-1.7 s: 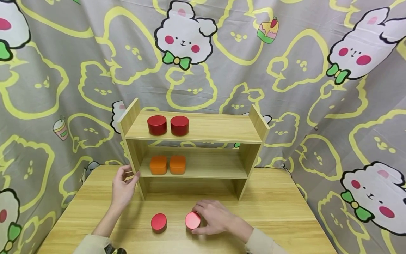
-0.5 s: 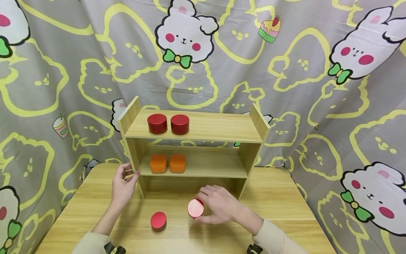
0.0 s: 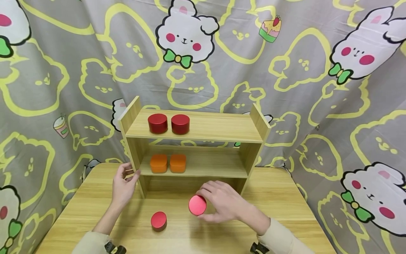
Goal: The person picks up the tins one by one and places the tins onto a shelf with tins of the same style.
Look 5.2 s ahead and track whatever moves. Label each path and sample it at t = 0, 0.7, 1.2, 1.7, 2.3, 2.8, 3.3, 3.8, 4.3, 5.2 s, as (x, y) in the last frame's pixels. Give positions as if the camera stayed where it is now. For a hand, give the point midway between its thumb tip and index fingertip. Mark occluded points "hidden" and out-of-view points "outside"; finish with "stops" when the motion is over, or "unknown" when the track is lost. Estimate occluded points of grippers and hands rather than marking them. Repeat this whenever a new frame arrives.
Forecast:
round red tin: (197, 205) (201, 189) (206, 174) (208, 161) (210, 147) (210, 138) (210, 132) (208, 130) (208, 128) (204, 127)
right hand: (197, 209) (201, 191) (205, 177) (208, 162) (210, 148) (210, 140) (210, 134) (208, 131) (206, 128) (203, 125)

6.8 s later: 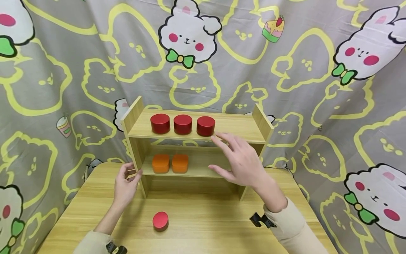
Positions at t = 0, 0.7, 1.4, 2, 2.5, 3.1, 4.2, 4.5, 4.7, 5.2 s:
right hand: (210, 152) (199, 181) (181, 210) (174, 221) (168, 222) (160, 223) stops

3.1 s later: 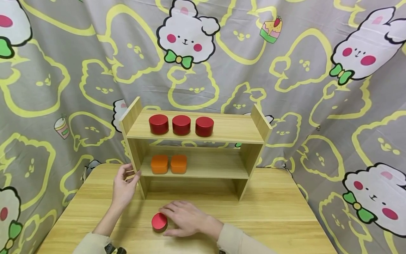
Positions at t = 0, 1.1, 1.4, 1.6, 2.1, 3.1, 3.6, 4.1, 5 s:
round red tin: (159, 222) (159, 222) (159, 223) (159, 222) (159, 223) (177, 224) (186, 216) (195, 207) (208, 195)
right hand: (159, 224) (156, 227) (156, 226) (156, 226) (157, 226) (176, 226) (185, 218) (194, 210) (207, 197)

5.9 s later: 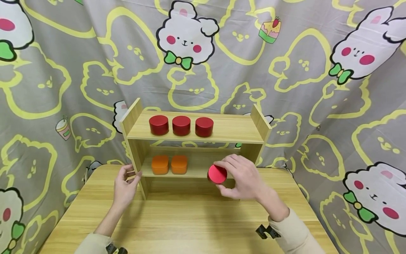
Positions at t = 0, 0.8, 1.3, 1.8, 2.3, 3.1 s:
round red tin: (217, 174) (226, 155) (228, 146) (229, 138) (229, 133) (227, 130)
right hand: (217, 175) (227, 155) (229, 145) (231, 137) (230, 132) (227, 129)

